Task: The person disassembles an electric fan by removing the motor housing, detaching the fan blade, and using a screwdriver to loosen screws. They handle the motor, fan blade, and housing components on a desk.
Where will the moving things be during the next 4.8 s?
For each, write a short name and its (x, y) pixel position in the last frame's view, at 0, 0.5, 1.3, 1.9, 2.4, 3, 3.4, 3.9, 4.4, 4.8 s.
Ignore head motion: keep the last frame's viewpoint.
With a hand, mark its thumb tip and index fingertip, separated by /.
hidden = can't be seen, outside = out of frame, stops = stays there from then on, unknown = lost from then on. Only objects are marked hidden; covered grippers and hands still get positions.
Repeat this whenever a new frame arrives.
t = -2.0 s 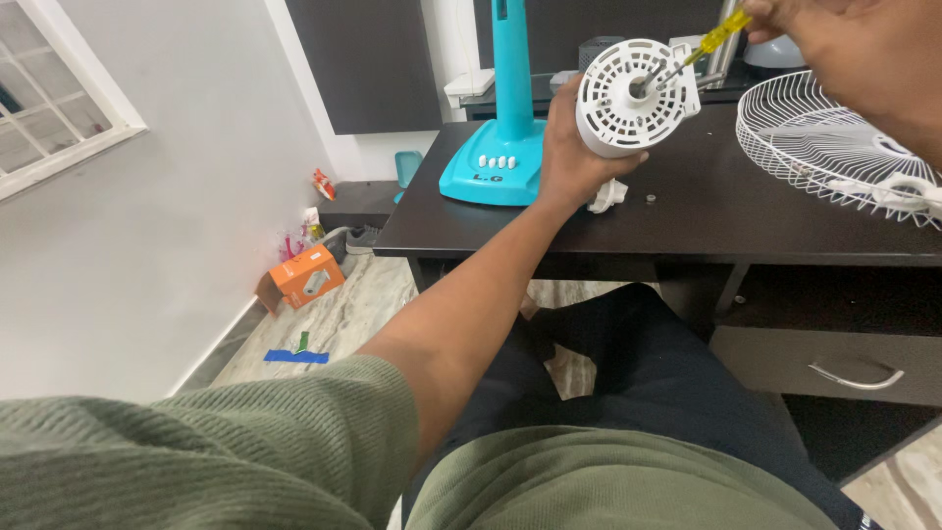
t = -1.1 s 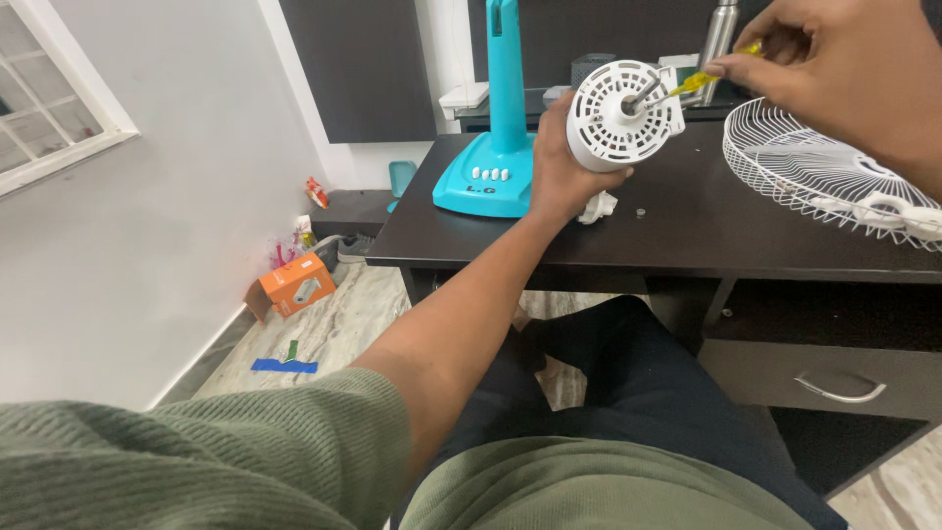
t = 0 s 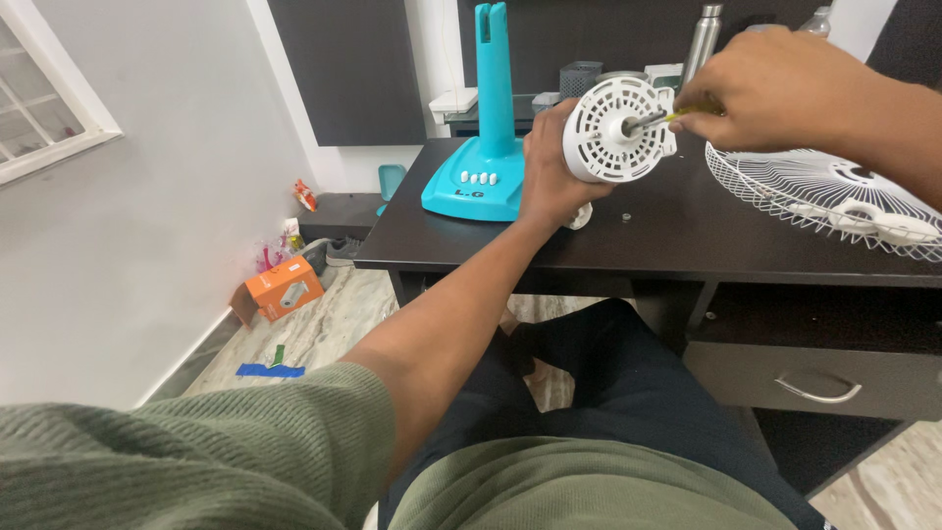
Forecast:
white fan motor housing: (617, 131) (624, 136) (618, 124) (620, 132) (618, 133) (601, 112) (583, 100) (566, 94) (571, 101) (574, 96)
yellow-handled screwdriver: (677, 116) (699, 114) (699, 136) (697, 149) (664, 155) (688, 173) (673, 192) (674, 197) stops
small white plastic neck bracket: (580, 216) (580, 216) (580, 216) (580, 216) (580, 216) (580, 216) (580, 216) (572, 207) (675, 165) (688, 171)
left hand: (618, 183)/(584, 102) (617, 187)/(593, 105) (618, 181)/(587, 94) (617, 183)/(586, 99) (616, 182)/(584, 100) (611, 165)/(558, 90) (613, 153)/(541, 83) (609, 141)/(536, 94) (611, 149)/(543, 99) (616, 145)/(549, 89)
right hand: (692, 127)/(694, 110) (695, 127)/(705, 115) (682, 149)/(695, 129) (675, 159)/(684, 146) (669, 155)/(679, 158) (701, 175)/(704, 169) (662, 205)/(676, 183) (595, 211)/(598, 194) (700, 163)/(708, 158) (695, 195)/(709, 177)

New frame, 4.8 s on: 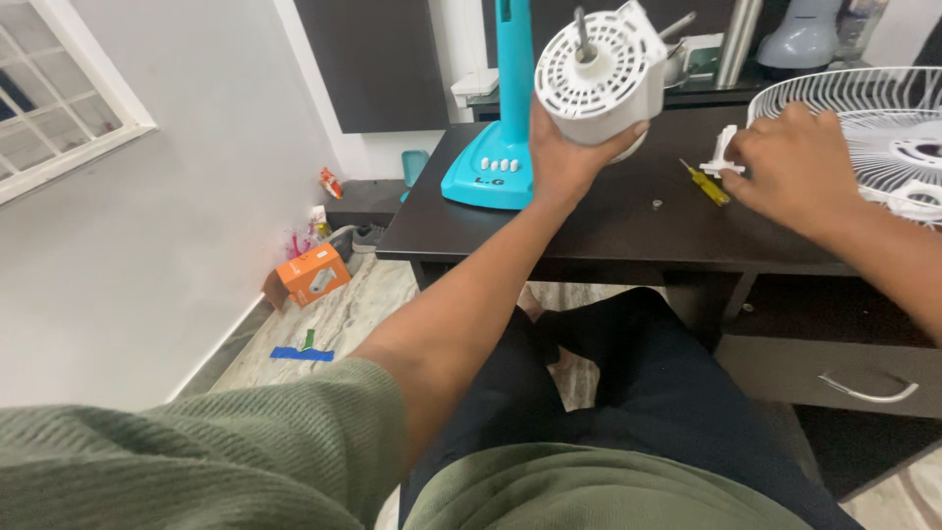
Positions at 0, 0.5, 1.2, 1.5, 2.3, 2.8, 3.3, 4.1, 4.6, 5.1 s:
white fan motor housing: (598, 77) (637, 73) (672, 132) (683, 129) (696, 126) (705, 122) (707, 120) (694, 127) stops
teal fan base with stand: (503, 149) (503, 149) (503, 149) (503, 149) (524, 150) (561, 157) (570, 157) (553, 150) stops
left hand: (643, 128)/(571, 70) (618, 110)/(624, 44) (663, 144)/(655, 100) (681, 119)/(671, 73) (514, 144)/(494, 119) (558, 188)/(538, 168) (563, 178)/(536, 162) (669, 146)/(632, 92) stops
right hand: (730, 180)/(746, 159) (696, 170)/(762, 95) (713, 155)/(723, 117) (731, 145)/(730, 116) (744, 131)/(736, 120) (751, 125)/(742, 114) (755, 123)/(744, 115) (757, 118)/(735, 118) stops

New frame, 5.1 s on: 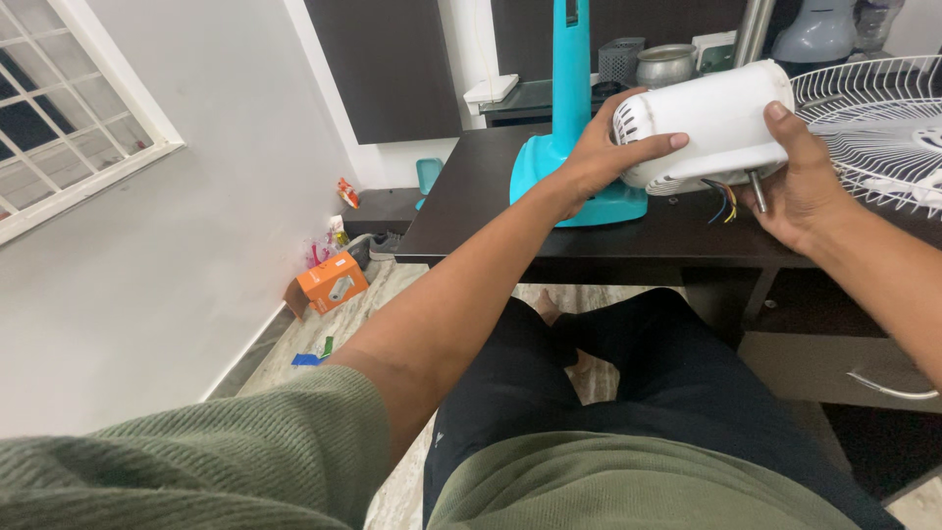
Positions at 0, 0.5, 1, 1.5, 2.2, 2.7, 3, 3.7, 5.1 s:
white fan motor housing: (702, 127) (693, 119) (563, 127) (470, 126) (477, 141) (511, 139) (557, 127) (581, 135) (583, 137)
small white plastic neck bracket: hidden hidden (720, 153) (720, 153) (720, 153) (720, 153) (718, 153) (707, 94) (710, 92)
teal fan base with stand: (558, 156) (558, 156) (558, 156) (579, 159) (590, 127) (641, 152) stops
left hand: (675, 149)/(639, 97) (659, 127)/(633, 84) (539, 137)/(529, 127) (454, 137)/(451, 126) (459, 149)/(456, 143) (498, 145)/(494, 142) (544, 130)/(538, 131) (569, 140)/(555, 134) (571, 143)/(556, 137)
right hand: (769, 112)/(743, 119) (760, 79)/(743, 93) (643, 13)/(611, 45) (554, 111)/(591, 71) (582, 77)/(600, 17) (686, 103)/(714, 93) (745, 168)/(777, 146) (727, 98)/(724, 96) (727, 67)/(711, 78)

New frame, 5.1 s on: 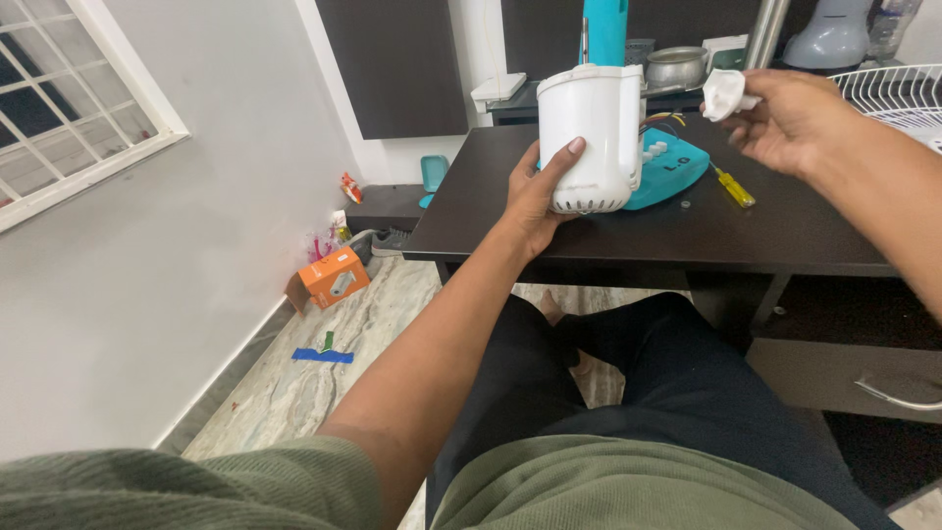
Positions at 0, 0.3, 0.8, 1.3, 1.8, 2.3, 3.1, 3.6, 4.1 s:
white fan motor housing: (590, 138) (586, 137) (586, 138) (584, 137) (581, 136) (584, 137) (565, 128) (560, 136) (527, 165)
small white plastic neck bracket: (727, 96) (703, 82) (725, 50) (716, 58) (713, 56) (665, 104) (635, 87) (636, 95) (606, 143)
left hand: (578, 144)/(563, 138) (577, 143)/(562, 138) (576, 143)/(563, 140) (571, 143)/(560, 141) (568, 143)/(555, 140) (568, 143)/(561, 141) (552, 136)/(547, 134) (544, 135)/(544, 137) (511, 136)/(521, 161)
right hand: (739, 69)/(722, 81) (726, 65)/(724, 60) (739, 49)/(736, 22) (728, 56)/(724, 32) (723, 59)/(725, 33) (690, 99)/(673, 91) (659, 99)/(662, 49) (647, 117)/(646, 87) (604, 160)/(609, 150)

